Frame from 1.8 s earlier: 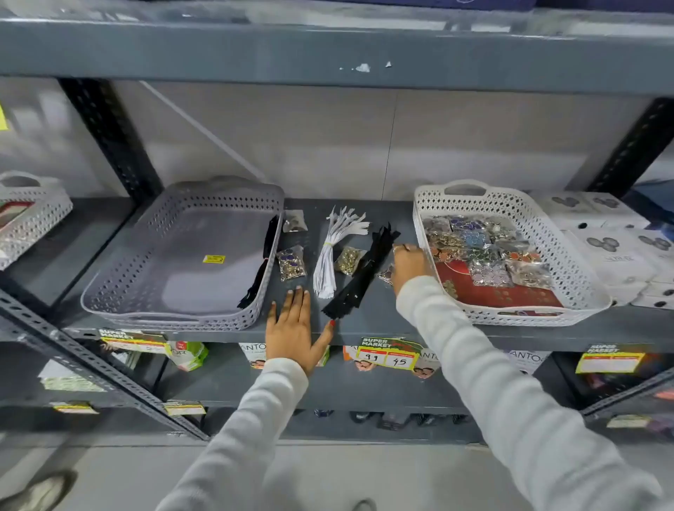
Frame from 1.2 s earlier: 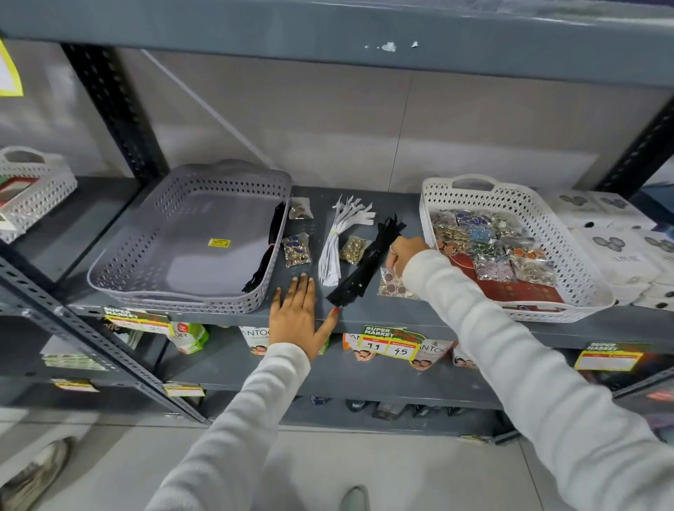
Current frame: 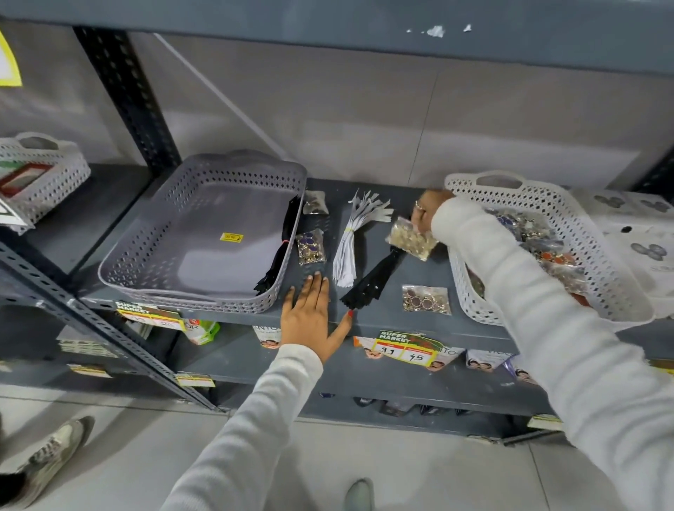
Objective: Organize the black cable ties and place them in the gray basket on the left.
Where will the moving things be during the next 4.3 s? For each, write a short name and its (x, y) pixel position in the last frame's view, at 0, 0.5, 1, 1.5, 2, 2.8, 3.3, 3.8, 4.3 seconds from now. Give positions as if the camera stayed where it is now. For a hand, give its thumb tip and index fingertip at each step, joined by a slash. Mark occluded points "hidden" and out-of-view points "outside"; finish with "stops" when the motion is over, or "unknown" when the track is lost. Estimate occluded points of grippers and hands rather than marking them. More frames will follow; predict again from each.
black cable tie bundle: (379, 274) (379, 274) (379, 274) (379, 274) (379, 274) (350, 228) (342, 226) stops
packet of gold buttons: (411, 239) (421, 276) stops
packet of blue buttons: (311, 247) (311, 247) (311, 244) (426, 245) (423, 255) (434, 249) stops
packet of orange buttons: (315, 203) (315, 203) (315, 203) (315, 203) (315, 203) (315, 203) (315, 203) (312, 193) (403, 210)
left hand: (350, 308)/(323, 272) (349, 311)/(323, 272) (349, 309)/(323, 274) (349, 310)/(321, 279) (349, 310)/(322, 272) (347, 300)/(322, 295) stops
right hand: (423, 219)/(419, 225) (375, 228)/(375, 229) (330, 219)/(330, 222) (428, 214)/(432, 210) (412, 217)/(420, 214) (354, 219)/(370, 206) (329, 189)/(339, 180) (311, 196)/(317, 188) (410, 194)/(421, 187)

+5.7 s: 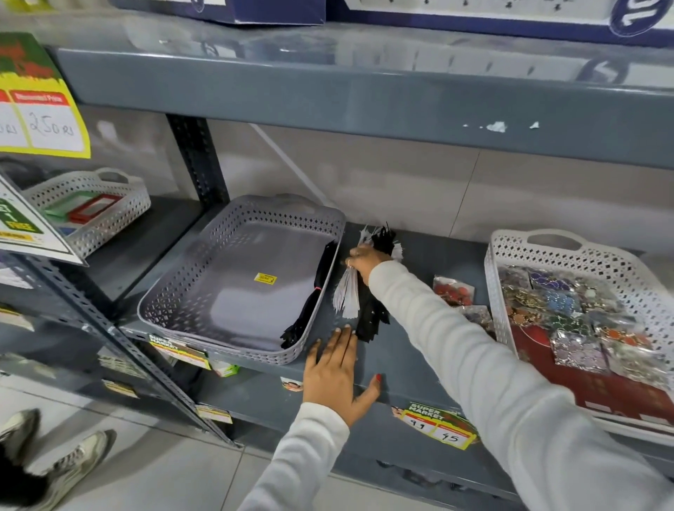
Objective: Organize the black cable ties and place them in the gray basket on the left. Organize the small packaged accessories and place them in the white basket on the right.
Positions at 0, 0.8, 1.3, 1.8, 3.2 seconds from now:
black cable tie bundle: (370, 296) (372, 276) stops
packet of dark round buttons: (461, 378) (461, 378) (461, 378) (477, 317) hidden
left hand: (376, 376)/(350, 345) (376, 379)/(352, 349) (438, 368)/(412, 323) (452, 397)/(422, 329) (456, 400)/(423, 329)
right hand: (351, 267)/(351, 253) (366, 264)/(386, 263) (464, 333)/(454, 314) (506, 306)/(485, 303) (469, 303)/(460, 299)

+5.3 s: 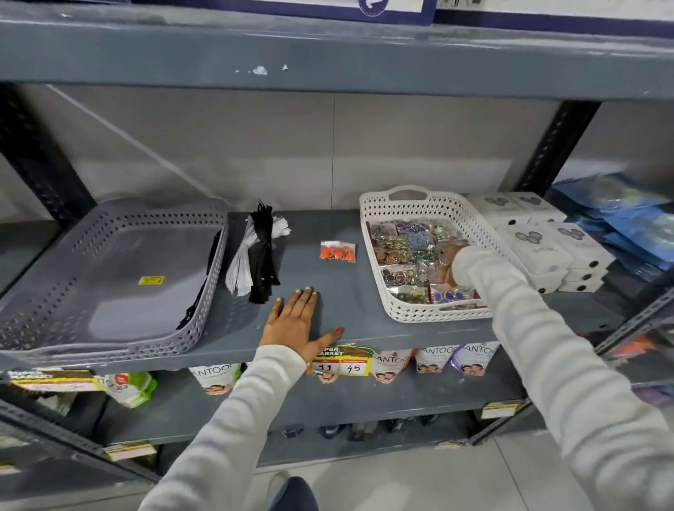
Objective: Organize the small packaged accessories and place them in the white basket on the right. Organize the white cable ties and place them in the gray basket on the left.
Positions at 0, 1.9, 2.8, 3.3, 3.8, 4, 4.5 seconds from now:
black cable tie bundle: (261, 255) (261, 255) (262, 225) (184, 153) (196, 263) (191, 273) (195, 255)
white cable tie bundle: (241, 260) (241, 260) (241, 260) (241, 260) (241, 260) (241, 260) (262, 225)
packet of orange buttons: (337, 252) (481, 294) (476, 292) stops
left hand: (341, 329)/(314, 286) (346, 332)/(315, 289) (275, 257)/(262, 243) (200, 176)/(191, 160) (201, 254)/(189, 279) (187, 243)/(175, 272) (255, 244)/(241, 231)
right hand: (436, 271)/(440, 276) (464, 261)/(463, 257) (315, 306)/(322, 336) (315, 323)/(325, 330) (316, 311)/(323, 289) (316, 316)/(324, 293) (318, 307)/(325, 333)

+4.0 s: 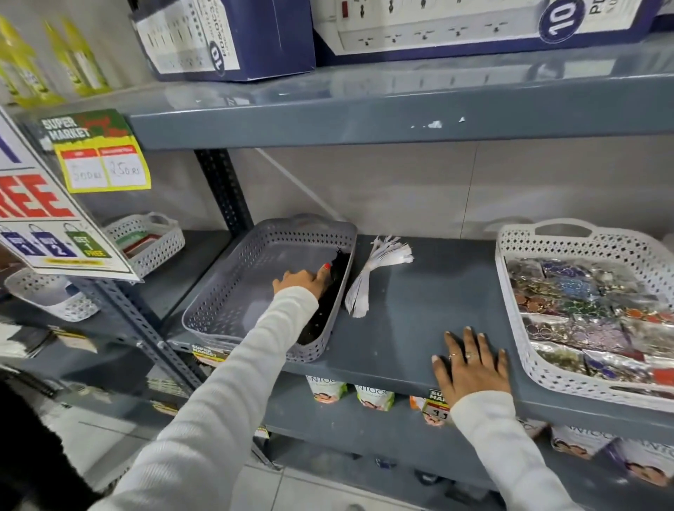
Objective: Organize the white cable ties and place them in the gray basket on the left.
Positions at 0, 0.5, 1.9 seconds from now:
black cable tie bundle: (329, 295) (338, 283) (338, 283)
white cable tie bundle: (365, 272) (388, 252) (313, 283)
left hand: (322, 263)/(308, 286) (379, 269)/(367, 255) (303, 329)/(309, 286)
right hand: (439, 357)/(447, 332) (440, 347)/(443, 375) (440, 373)/(449, 372)

